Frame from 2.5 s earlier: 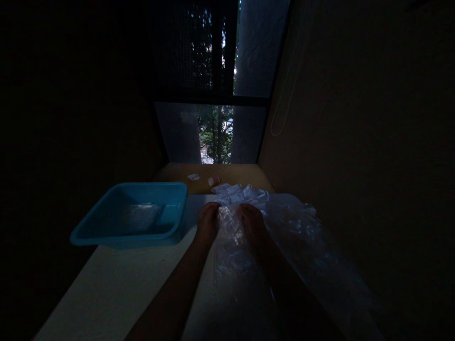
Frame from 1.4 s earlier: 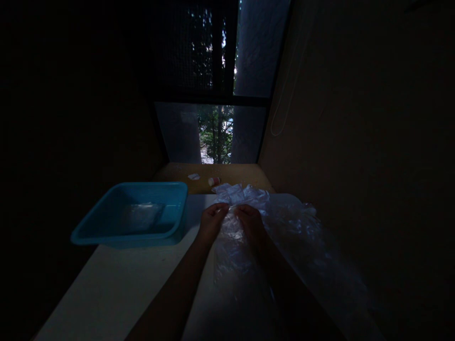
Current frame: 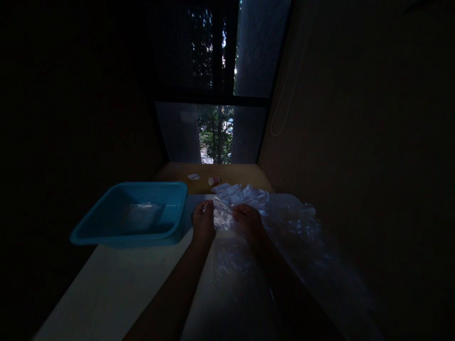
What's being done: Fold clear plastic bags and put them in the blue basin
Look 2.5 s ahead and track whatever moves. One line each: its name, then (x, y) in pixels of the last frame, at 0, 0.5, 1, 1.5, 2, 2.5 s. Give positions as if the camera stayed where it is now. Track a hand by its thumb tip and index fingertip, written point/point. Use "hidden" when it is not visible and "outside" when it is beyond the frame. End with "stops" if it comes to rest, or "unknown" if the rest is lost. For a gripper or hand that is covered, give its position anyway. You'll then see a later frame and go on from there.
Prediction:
small clear plastic bag: (223, 214) (224, 214) (229, 212) (229, 214) (232, 210) (230, 208)
left hand: (213, 202)/(212, 204) (215, 202)/(214, 203) (218, 203)/(218, 204) (223, 205)/(222, 206) (227, 206)/(226, 210) (222, 205)/(223, 208)
right hand: (234, 213)/(233, 213) (232, 215)/(231, 208) (241, 207)/(242, 203) (235, 210)/(235, 205) (241, 207)/(239, 202) (238, 207)/(240, 214)

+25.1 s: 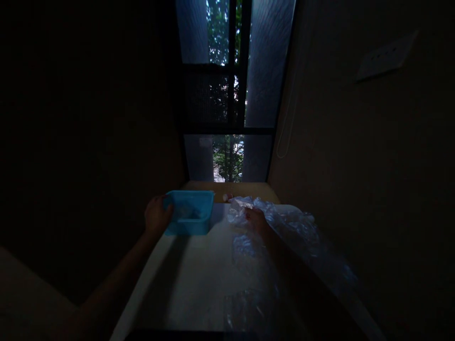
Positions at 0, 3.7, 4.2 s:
right hand: (244, 207)/(248, 211) (229, 233)/(228, 229) (239, 248)/(235, 237)

